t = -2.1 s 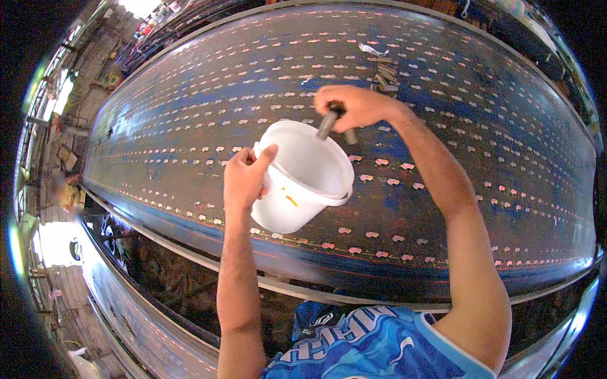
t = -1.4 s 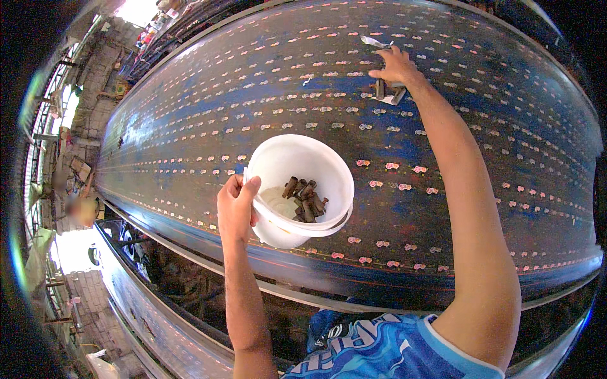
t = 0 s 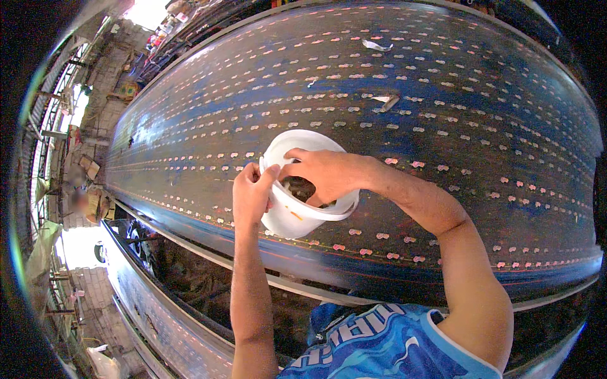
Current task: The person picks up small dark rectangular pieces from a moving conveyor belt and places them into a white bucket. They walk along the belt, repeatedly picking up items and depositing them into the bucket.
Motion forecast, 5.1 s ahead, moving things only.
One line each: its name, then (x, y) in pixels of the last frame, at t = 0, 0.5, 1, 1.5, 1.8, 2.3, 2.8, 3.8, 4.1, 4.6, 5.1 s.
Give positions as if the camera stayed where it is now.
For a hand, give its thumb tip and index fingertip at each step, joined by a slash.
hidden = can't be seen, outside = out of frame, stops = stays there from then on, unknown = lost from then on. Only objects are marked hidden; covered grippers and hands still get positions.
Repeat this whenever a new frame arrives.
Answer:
white plastic bucket: (307, 183) (303, 189) (296, 200) (277, 220) (258, 234) (218, 338) outside (259, 376) (253, 377) outside outside
single dark tube piece: (390, 103) (401, 98) hidden hidden hidden hidden hidden hidden hidden hidden hidden
few dark tube pieces: hidden hidden hidden hidden outside outside outside outside (225, 377) outside hidden
left hand: (275, 165)/(267, 182) (267, 186)/(263, 198) (260, 203)/(259, 216) (252, 242)/(260, 241) (236, 264)/(251, 263) (226, 358)/(233, 355) outside outside outside outside outside
right hand: (310, 201)/(288, 173) (401, 110)/(399, 101) (315, 176)/(304, 159) (319, 215)/(321, 201) (292, 211)/(289, 194) (220, 323)/(210, 312) (210, 368)/(214, 365) (224, 376)/outside (228, 377)/outside outside outside

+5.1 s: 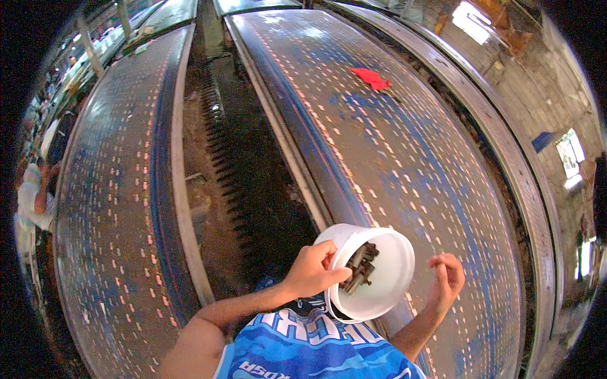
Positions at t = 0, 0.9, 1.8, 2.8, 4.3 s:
white plastic bucket: (366, 271) (240, 120) (292, 54) (280, 68) (271, 73)
red cloth: (371, 79) (371, 79) (371, 79) (346, 47) (343, 55)
left hand: (347, 272)/(336, 265) (211, 127)/(210, 127) (274, 46)/(276, 47) (264, 55)/(267, 59) (256, 58)/(260, 62)
right hand: (436, 266)/(435, 258) (294, 130)/(296, 126) (339, 103)/(344, 102) (360, 50)/(361, 50) (383, 94)/(394, 100)

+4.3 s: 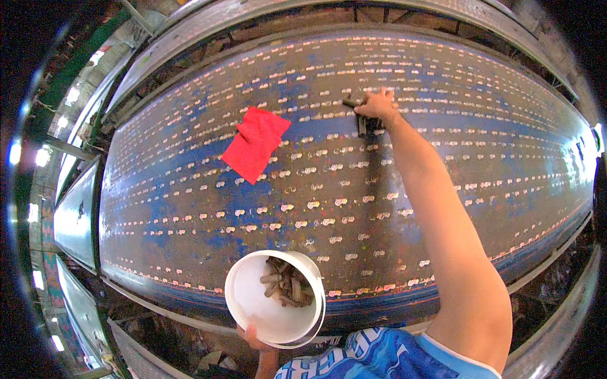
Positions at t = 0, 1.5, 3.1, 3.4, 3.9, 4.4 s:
white plastic bucket: (275, 298) (278, 281) stops
handful of dark tube pieces: (367, 116) (375, 190) hidden hidden hidden hidden
couple of dark tube pieces: hidden hidden (384, 262) (381, 238) (308, 228) (335, 281)
left hand: (249, 328)/(243, 309) (251, 308)/(252, 297) (248, 308)/(247, 296) (246, 307)/(246, 295) (249, 309)/(246, 295) (250, 303)/(255, 300)
right hand: (356, 109)/(365, 95) (363, 173)/(382, 146) (322, 254)/(310, 223) (381, 235)/(377, 218) (306, 235)/(308, 213) (333, 258)/(322, 235)

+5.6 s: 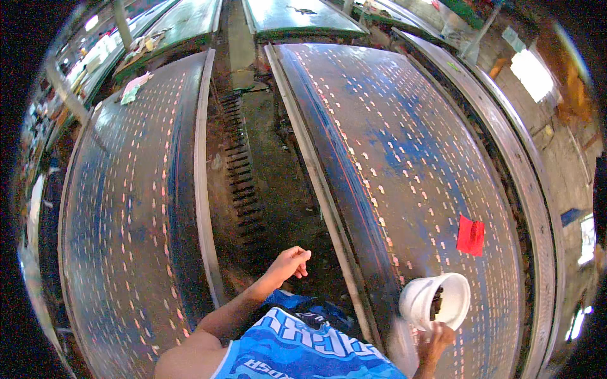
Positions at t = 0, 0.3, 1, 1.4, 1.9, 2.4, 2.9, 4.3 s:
white plastic bucket: (435, 302) (435, 304) (383, 138) (325, 56) (307, 34) (310, 33) (316, 30) (410, 51)
left hand: (308, 252)/(307, 260) (284, 219)/(284, 227) (270, 147)/(269, 153) (246, 96)/(247, 101) (238, 60)/(238, 64) (245, 47)/(244, 50) (263, 41)/(262, 44) (357, 41)/(355, 43)
right hand: (428, 330)/(439, 323) (432, 331)/(446, 329) (377, 145)/(389, 144) (318, 65)/(322, 60) (302, 41)/(303, 37) (301, 37)/(304, 36) (304, 34)/(306, 31) (402, 54)/(406, 49)

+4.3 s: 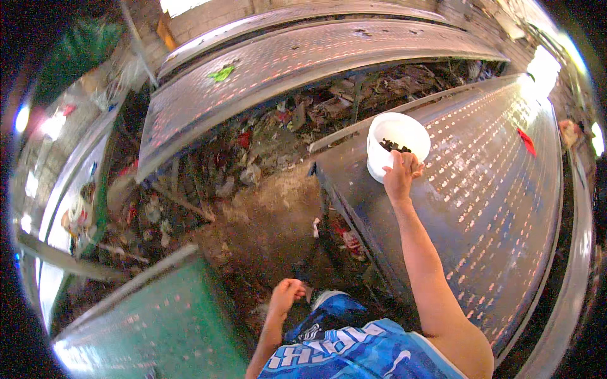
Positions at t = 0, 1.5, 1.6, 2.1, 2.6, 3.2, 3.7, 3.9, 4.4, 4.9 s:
white plastic bucket: (397, 146) (400, 115) (409, 110) (451, 94) (473, 85) (490, 82) (498, 78) (500, 77) (506, 77) (510, 76)
left hand: (298, 281)/(300, 284) (297, 109)/(298, 113) (304, 111)/(304, 116) (365, 87)/(365, 91) (399, 94)/(397, 99) (434, 73)/(432, 76) (460, 71)/(459, 74) (463, 73)/(461, 75) (478, 69)/(477, 71) (490, 72)/(490, 73)
right hand: (387, 168)/(393, 153) (383, 128)/(391, 123) (392, 124)/(400, 118) (440, 101)/(446, 97) (466, 90)/(471, 86) (485, 86)/(489, 84) (494, 81)/(497, 79) (496, 80)/(499, 78) (502, 79)/(505, 78) (507, 77)/(509, 76)

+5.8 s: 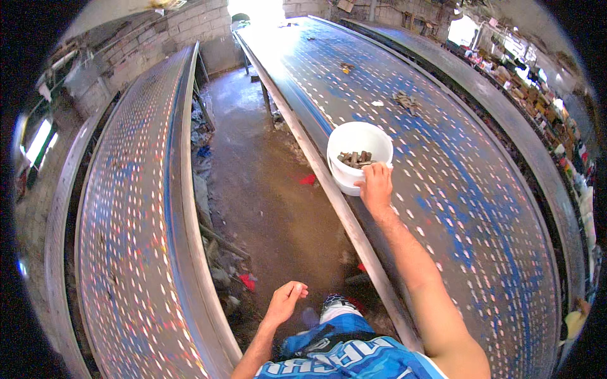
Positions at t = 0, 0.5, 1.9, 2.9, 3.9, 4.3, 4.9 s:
white plastic bucket: (359, 157) (317, 91) (320, 61) (319, 60) (316, 60) (317, 61) (315, 50)
handful of dark tube pieces: (406, 102) (406, 102) (406, 102) (398, 104) (364, 98) (362, 101) (318, 54)
left hand: (300, 286)/(305, 289) (283, 189)/(288, 198) (323, 68)/(315, 70) (323, 72)/(315, 69) (320, 62)/(317, 66) (321, 64)/(318, 67) (311, 49)/(313, 43)
right hand: (358, 183)/(365, 168) (313, 111)/(315, 98) (373, 101)/(385, 94) (390, 108)/(408, 105) (352, 99)/(369, 100) (354, 100)/(367, 100) (314, 61)/(320, 51)

